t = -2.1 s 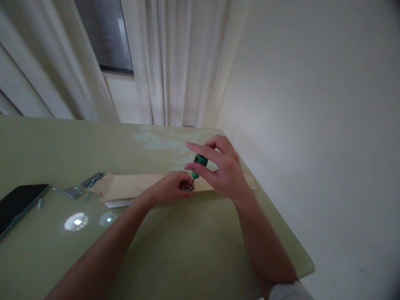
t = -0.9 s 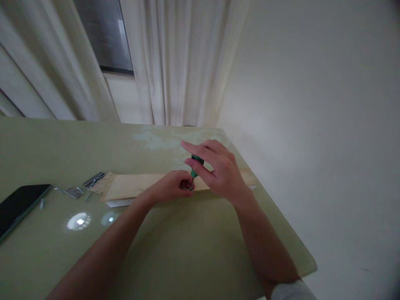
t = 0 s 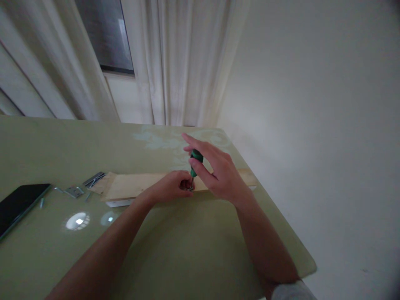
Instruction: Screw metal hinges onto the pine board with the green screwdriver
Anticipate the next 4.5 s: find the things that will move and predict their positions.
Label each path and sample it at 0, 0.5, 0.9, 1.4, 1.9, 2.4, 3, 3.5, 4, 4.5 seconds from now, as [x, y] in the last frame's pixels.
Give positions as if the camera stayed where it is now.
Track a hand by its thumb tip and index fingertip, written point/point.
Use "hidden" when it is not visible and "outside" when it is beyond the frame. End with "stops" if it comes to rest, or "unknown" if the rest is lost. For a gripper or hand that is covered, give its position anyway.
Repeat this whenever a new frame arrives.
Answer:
right hand: [191, 162]/[180, 138] [192, 162]/[179, 143] [195, 159]/[181, 145] [189, 160]/[187, 148] [190, 160]/[187, 146] [188, 162]/[185, 149] [184, 165]/[185, 153] [190, 163]/[185, 150] [185, 167]/[187, 153] [198, 166]/[187, 153]

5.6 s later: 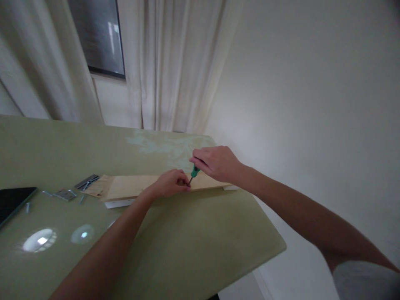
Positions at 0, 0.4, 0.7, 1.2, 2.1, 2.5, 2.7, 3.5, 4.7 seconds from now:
left hand: [189, 188]/[188, 190] [189, 188]/[187, 189] [190, 188]/[185, 190] [189, 188]/[185, 189] [188, 188]/[186, 189] [187, 188]/[186, 189] [187, 186]/[186, 190] [185, 186]/[185, 189] [180, 173]/[185, 174]
right hand: [192, 162]/[196, 161] [195, 170]/[194, 168] [196, 170]/[192, 167] [196, 167]/[192, 166] [197, 165]/[199, 161] [190, 167]/[199, 160] [202, 168]/[195, 167] [195, 174]/[199, 166] [195, 175]/[193, 167]

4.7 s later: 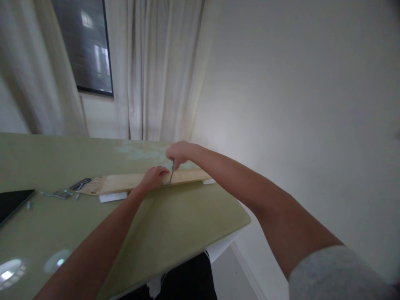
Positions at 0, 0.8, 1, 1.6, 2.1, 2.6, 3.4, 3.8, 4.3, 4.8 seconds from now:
green-handled screwdriver: [173, 167] [191, 169] [189, 185] [189, 189] [194, 187] [193, 183] [194, 185] [188, 187] [192, 188] [192, 180]
left hand: [165, 174]/[169, 175] [156, 193]/[164, 182] [154, 193]/[161, 184] [154, 194]/[163, 181] [154, 194]/[160, 179] stops
right hand: [175, 171]/[174, 165] [190, 172]/[192, 173] [188, 187]/[190, 186] [190, 191]/[191, 189] [194, 189]/[196, 189] [193, 185]/[194, 187] [194, 185]/[196, 186] [190, 187]/[191, 187] [193, 190]/[194, 190] [192, 182]/[192, 185]

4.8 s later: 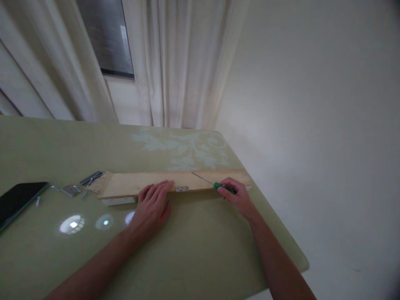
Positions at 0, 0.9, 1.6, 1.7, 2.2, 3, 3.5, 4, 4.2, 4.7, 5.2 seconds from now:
green-handled screwdriver: [217, 186] [218, 182] [210, 191] [212, 192] [216, 184] [215, 178] [215, 178] [213, 179] [213, 179] [216, 179] [215, 165]
left hand: [167, 199]/[173, 183] [173, 196]/[178, 188] [172, 195]/[181, 187] [171, 196]/[180, 187] [181, 190]/[185, 190] [175, 189]/[181, 188] [175, 189]/[180, 187] [179, 188]/[179, 190] [182, 187]/[176, 189] [177, 187]/[178, 187] [176, 193]/[178, 189]
right hand: [216, 190]/[216, 191] [217, 186]/[217, 187] [211, 195]/[212, 191] [212, 195]/[214, 192] [215, 187]/[216, 186] [216, 182]/[214, 177] [216, 183]/[214, 176] [215, 183]/[213, 178] [214, 183]/[212, 178] [218, 184]/[215, 178] [215, 166]/[221, 166]

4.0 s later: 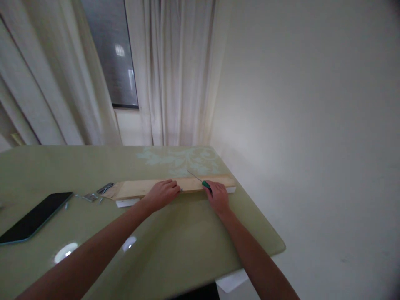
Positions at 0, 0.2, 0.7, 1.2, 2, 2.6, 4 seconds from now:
green-handled screwdriver: [204, 183] [204, 184] [206, 182] [201, 168] [183, 165] [177, 170] [175, 173]
right hand: [205, 186]/[204, 182] [205, 186]/[204, 183] [207, 186]/[205, 182] [201, 169]/[206, 169] [178, 154]/[184, 159] [171, 161]/[176, 165] [164, 163]/[178, 166]

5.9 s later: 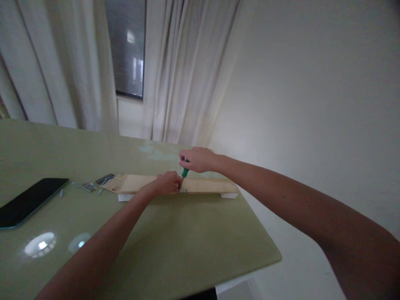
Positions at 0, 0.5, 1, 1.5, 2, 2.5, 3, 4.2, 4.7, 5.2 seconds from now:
right hand: [181, 163]/[183, 162] [181, 166]/[178, 161] [183, 163]/[183, 159] [180, 160]/[185, 160] [181, 159]/[190, 162] [182, 163]/[182, 161] [181, 162]/[182, 159] [181, 160]/[184, 158] [178, 158]/[186, 158] [176, 154]/[184, 157]

